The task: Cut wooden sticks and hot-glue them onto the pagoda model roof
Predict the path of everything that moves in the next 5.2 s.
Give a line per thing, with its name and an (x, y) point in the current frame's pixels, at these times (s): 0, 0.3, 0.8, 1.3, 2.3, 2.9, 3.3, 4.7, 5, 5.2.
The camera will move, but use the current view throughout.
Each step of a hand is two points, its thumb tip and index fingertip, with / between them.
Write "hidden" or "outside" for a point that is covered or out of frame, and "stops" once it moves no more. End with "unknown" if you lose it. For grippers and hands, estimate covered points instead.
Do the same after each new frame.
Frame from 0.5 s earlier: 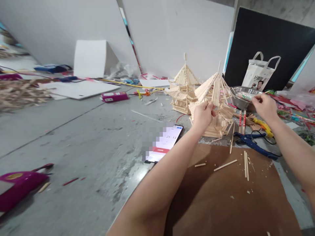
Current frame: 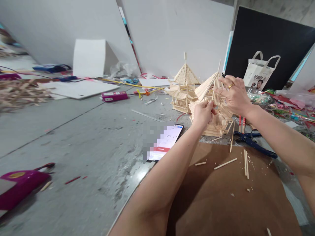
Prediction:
left hand: (211, 101)/(216, 107) (213, 99)/(216, 108) (213, 101)/(216, 107) (213, 100)/(217, 108) (213, 101)/(216, 108) (213, 100)/(216, 108) (213, 101)/(216, 108) (220, 108)/(216, 91) stops
right hand: (222, 95)/(212, 87) (221, 97)/(210, 89) (219, 98)/(209, 88) (221, 98)/(208, 92) (214, 77)/(222, 72) (212, 79)/(215, 78) unknown

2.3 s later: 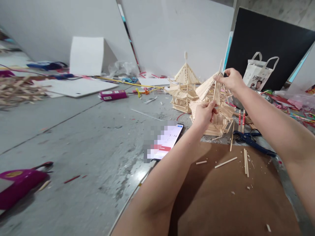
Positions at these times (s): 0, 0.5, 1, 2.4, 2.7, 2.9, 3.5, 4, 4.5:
left hand: (214, 100)/(217, 107) (214, 100)/(217, 107) (214, 101)/(217, 107) (220, 107)/(217, 91) (220, 109)/(216, 91) (220, 108)/(216, 91) (220, 106)/(217, 94) (217, 106)/(214, 106) (216, 101)/(217, 105)
right hand: (215, 77)/(222, 72) (213, 79)/(216, 78) unknown

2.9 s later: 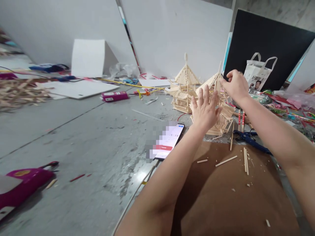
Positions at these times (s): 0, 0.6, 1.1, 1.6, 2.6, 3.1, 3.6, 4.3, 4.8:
left hand: (220, 108)/(216, 91) (219, 105)/(217, 95) (217, 106)/(214, 106) (215, 101)/(217, 105) (216, 100)/(218, 106) (215, 100)/(216, 105) (219, 95)/(217, 90) (221, 91)/(222, 90) (222, 91)/(222, 91)
right hand: (220, 79)/(225, 78) (221, 77)/(226, 72) (228, 82)/(229, 83) (218, 81)/(226, 73) (217, 82)/(227, 70) (222, 87)/(222, 87) (218, 90)/(217, 80) (218, 95)/(213, 81) (218, 96)/(213, 81)

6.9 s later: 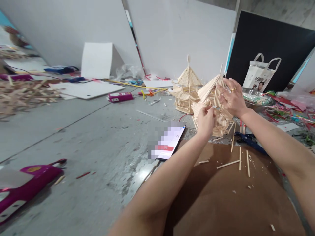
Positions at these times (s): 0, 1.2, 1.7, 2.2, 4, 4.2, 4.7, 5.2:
yellow hot glue gun: hidden hidden hidden (260, 121) (266, 93) (256, 94) (235, 96) (235, 95)
right hand: (219, 97)/(215, 83) (217, 98)/(214, 84) (220, 99)/(218, 84) (258, 116)/(258, 115) (257, 108)/(257, 103) unknown

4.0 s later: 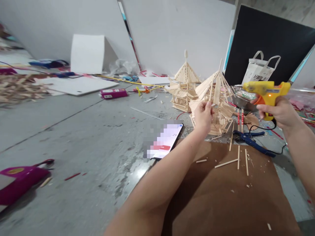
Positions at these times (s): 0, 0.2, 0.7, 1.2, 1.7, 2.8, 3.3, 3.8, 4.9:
yellow hot glue gun: (266, 91) (256, 92) (234, 94) (234, 93) (236, 90) (237, 80) (240, 75) (241, 78) (239, 81)

